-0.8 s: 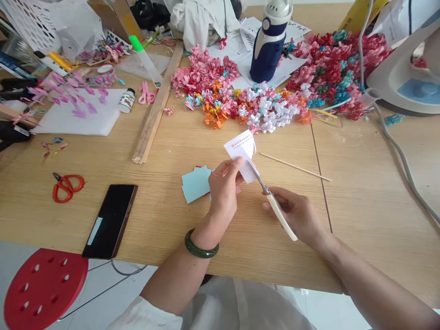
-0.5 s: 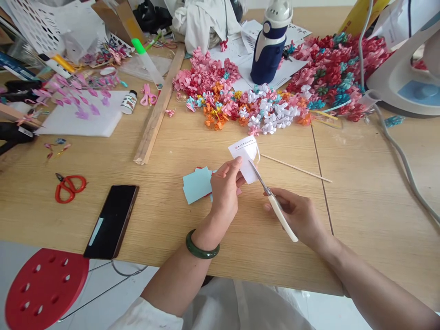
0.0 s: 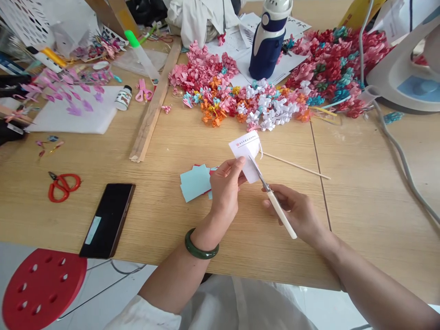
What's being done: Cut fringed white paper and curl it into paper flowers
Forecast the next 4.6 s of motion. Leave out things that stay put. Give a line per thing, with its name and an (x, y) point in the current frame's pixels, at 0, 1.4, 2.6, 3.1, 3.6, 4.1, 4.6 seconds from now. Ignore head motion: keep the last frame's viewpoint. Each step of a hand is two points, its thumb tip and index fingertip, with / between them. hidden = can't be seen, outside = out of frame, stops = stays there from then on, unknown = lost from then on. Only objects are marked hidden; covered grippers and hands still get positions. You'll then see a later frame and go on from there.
small white printed paper: (247, 153) (246, 156) (251, 163) (251, 163) (254, 159) (232, 148) (232, 147)
left hand: (245, 155)/(245, 165) (240, 154)/(240, 162) (241, 154)/(242, 164) (244, 154)/(245, 163) (249, 158)/(251, 166) (231, 147)/(231, 154) (230, 149)/(230, 156)

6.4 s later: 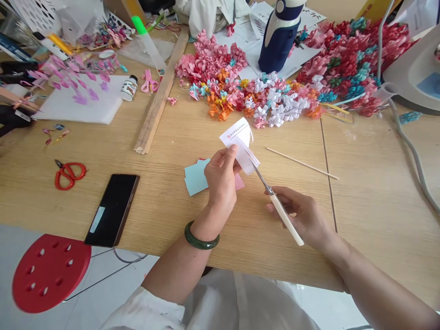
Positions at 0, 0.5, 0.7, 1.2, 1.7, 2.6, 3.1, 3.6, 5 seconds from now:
small white printed paper: (240, 143) (237, 142) (241, 143) (251, 149) (251, 149) (256, 153) (257, 154) (260, 157) (240, 143)
left hand: (239, 143)/(238, 151) (235, 142)/(234, 150) (239, 143)/(239, 151) (249, 148)/(249, 157) (250, 148)/(249, 158) (254, 150)/(253, 163) (251, 149)/(252, 158) (255, 152)/(254, 161) (235, 141)/(234, 147)
right hand: (264, 205)/(263, 198) (264, 206)/(263, 200) (264, 206)/(263, 200) (266, 202)/(265, 194) (266, 201)/(267, 195) (267, 199)/(266, 191) (267, 199)/(267, 195) (267, 198)/(265, 190) (264, 204)/(263, 197)

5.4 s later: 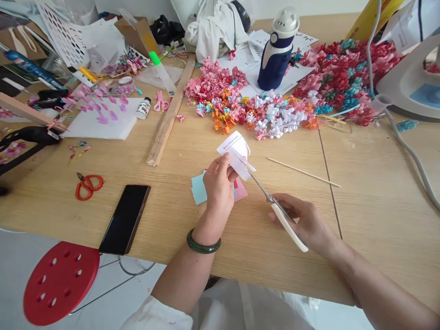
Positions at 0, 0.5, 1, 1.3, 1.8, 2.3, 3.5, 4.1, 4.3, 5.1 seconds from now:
small white printed paper: (236, 153) (239, 155) (240, 155) (241, 156) (240, 152) (244, 154) (250, 158) (255, 159) stops
left hand: (232, 151)/(232, 155) (235, 153)/(234, 158) (235, 154)/(234, 159) (236, 152)/(239, 155) (241, 155)/(242, 158) (244, 157)/(246, 160) (247, 159)/(250, 164) (253, 162)/(252, 162) (254, 163)/(253, 162) (250, 160)/(250, 166)

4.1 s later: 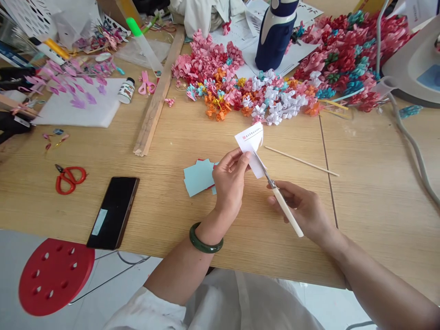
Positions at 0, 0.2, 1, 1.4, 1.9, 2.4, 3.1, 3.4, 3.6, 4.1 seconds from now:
small white printed paper: (252, 147) (253, 148) (251, 148) (258, 152) (259, 151) (258, 154) (263, 155) (244, 144) (237, 142) (236, 142)
left hand: (250, 150)/(249, 150) (252, 151)/(250, 150) (247, 147)/(247, 155) (253, 150)/(251, 159) (253, 151)/(252, 160) (255, 150)/(253, 160) (257, 151)/(255, 160) (241, 142)/(240, 148) (234, 139)/(234, 145) (234, 140)/(232, 147)

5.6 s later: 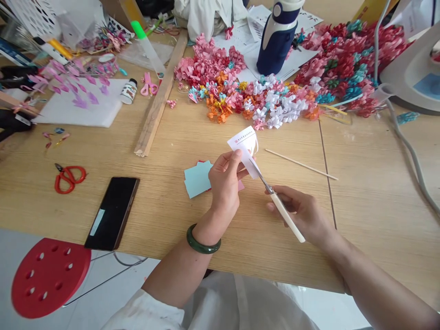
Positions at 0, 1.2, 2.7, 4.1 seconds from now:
small white printed paper: (245, 148) (252, 152) (258, 156) (258, 153)
left hand: (242, 147)/(242, 154) (245, 150)/(249, 157) (251, 151)/(250, 160) (249, 150)/(248, 158)

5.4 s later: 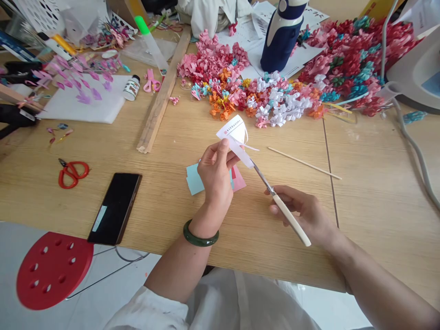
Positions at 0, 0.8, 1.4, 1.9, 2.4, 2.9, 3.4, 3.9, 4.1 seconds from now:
small white printed paper: (234, 138) (239, 140) (240, 141) (240, 142) (249, 147) (250, 148) (255, 151) (258, 151) (260, 154)
left hand: (230, 137)/(228, 145) (233, 138)/(232, 146) (234, 139)/(233, 147) (234, 139)/(233, 147) (243, 144)/(244, 152) (244, 144)/(244, 152) (249, 147)/(248, 157) (251, 148)/(250, 158) (253, 149)/(253, 161)

